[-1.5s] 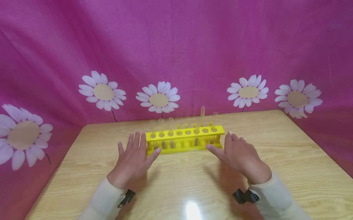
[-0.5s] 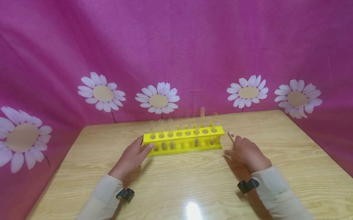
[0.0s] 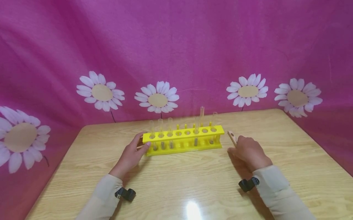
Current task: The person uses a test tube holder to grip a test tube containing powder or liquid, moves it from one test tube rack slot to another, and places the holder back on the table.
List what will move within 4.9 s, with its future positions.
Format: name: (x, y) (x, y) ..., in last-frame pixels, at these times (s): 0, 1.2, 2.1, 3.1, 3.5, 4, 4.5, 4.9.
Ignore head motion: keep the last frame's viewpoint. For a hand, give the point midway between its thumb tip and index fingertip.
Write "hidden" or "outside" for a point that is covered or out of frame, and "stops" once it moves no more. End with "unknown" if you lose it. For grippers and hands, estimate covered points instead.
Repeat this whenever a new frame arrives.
wooden test tube holder: (233, 139) (234, 139) (233, 139) (237, 130) (239, 126) (240, 116) (233, 112) (226, 111)
right hand: (234, 149) (238, 146) (240, 146) (241, 136) (243, 132) (243, 123) (236, 118) (231, 117)

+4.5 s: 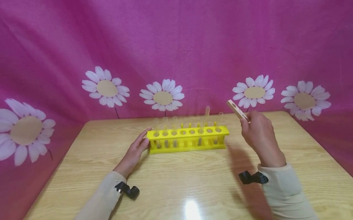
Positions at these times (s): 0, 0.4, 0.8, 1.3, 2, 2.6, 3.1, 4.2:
wooden test tube holder: (240, 113) (233, 112) (228, 114) (220, 117) (215, 119) (212, 123) (211, 127) (210, 130)
right hand: (243, 119) (238, 118) (232, 120) (226, 124) (221, 127) (218, 130) (218, 133) (217, 136)

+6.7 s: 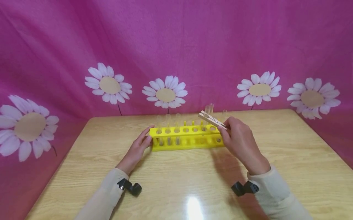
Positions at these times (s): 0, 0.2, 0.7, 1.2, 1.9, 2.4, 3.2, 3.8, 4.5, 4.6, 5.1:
wooden test tube holder: (215, 121) (215, 121) (216, 117) (218, 114) (215, 114) (212, 116) (208, 120) (206, 123) (205, 126) stops
glass test tube with gray powder: (206, 120) (206, 119) (207, 116) (208, 113) (205, 113) (202, 114) (198, 118) (196, 122) (196, 125) stops
right hand: (221, 129) (221, 127) (223, 124) (224, 123) (222, 122) (218, 123) (213, 127) (212, 128) (211, 131) stops

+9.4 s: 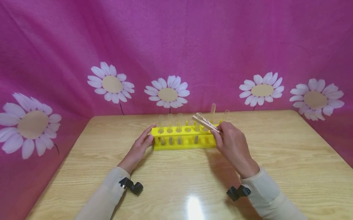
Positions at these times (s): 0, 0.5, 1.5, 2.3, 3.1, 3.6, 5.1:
wooden test tube holder: (208, 124) (209, 121) (214, 118) (229, 112) (243, 114) (250, 122) (249, 143)
right hand: (215, 131) (216, 129) (219, 126) (232, 119) (244, 122) (250, 129) (253, 152)

